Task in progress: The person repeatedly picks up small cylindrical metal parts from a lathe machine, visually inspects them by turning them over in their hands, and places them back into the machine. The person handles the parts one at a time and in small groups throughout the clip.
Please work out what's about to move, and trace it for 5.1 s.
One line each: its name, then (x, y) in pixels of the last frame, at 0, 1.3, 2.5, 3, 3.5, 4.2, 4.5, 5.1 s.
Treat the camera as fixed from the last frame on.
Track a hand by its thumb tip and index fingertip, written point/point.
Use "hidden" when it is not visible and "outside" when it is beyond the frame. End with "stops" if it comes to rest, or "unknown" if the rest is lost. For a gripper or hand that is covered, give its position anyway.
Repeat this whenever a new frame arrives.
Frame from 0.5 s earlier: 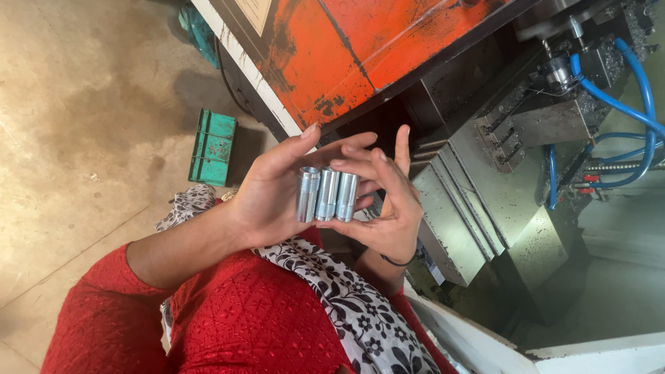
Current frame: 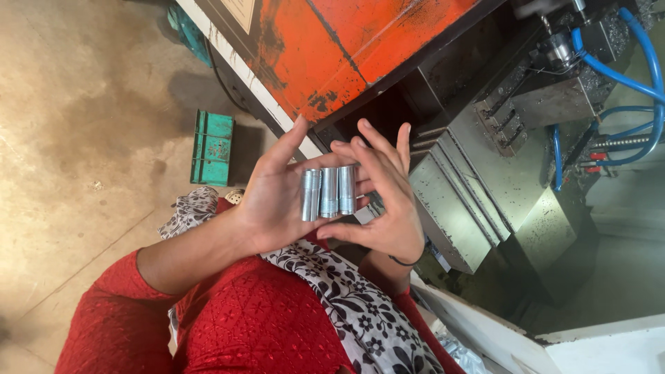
bunch of silver threaded metal sleeves: (319, 193) (321, 211) (316, 201) (322, 203) (325, 201) (279, 149) hidden hidden
silver threaded metal sleeve: (346, 190) (348, 184) (372, 193) (380, 200) (378, 202) (308, 150) (308, 142) (337, 137)
silver threaded metal sleeve: (579, 5) (579, 5) (579, 5) (579, 5) (579, 5) (579, 5) outside (522, 30)
left hand: (296, 122)/(367, 159) (344, 175)/(362, 178) (364, 210)/(373, 175) (372, 218)/(377, 183) (374, 223)/(376, 184) (303, 137)/(312, 143) (302, 126)/(310, 138) (334, 122)/(338, 134)
right hand: (319, 238)/(357, 141) (341, 198)/(400, 143) (388, 182)/(359, 173) (380, 209)/(347, 204) (375, 213)/(343, 200) (516, 49)/(504, 48) (551, 13)/(532, 18) (474, 69)/(464, 70)

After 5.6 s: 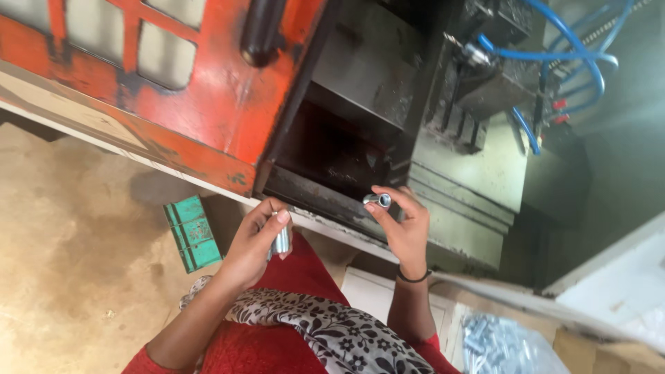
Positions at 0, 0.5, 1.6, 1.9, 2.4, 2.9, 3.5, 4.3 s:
bunch of silver threaded metal sleeves: hidden hidden outside outside outside outside (278, 307) (302, 357)
silver threaded metal sleeve: (282, 234) (319, 241) outside outside outside (206, 353) (368, 275) (374, 304)
silver threaded metal sleeve: (378, 201) (475, 226) hidden hidden hidden hidden hidden hidden
left hand: (284, 211)/(287, 221) (313, 221)/(317, 232) outside outside outside outside/(80, 328) (279, 281)/(285, 263) (361, 346)/(350, 338)
right hand: (368, 206)/(375, 189) (463, 219)/(474, 225) outside/(147, 345) outside outside outside/(197, 335) (378, 287)/(380, 232) (369, 322)/(376, 284)

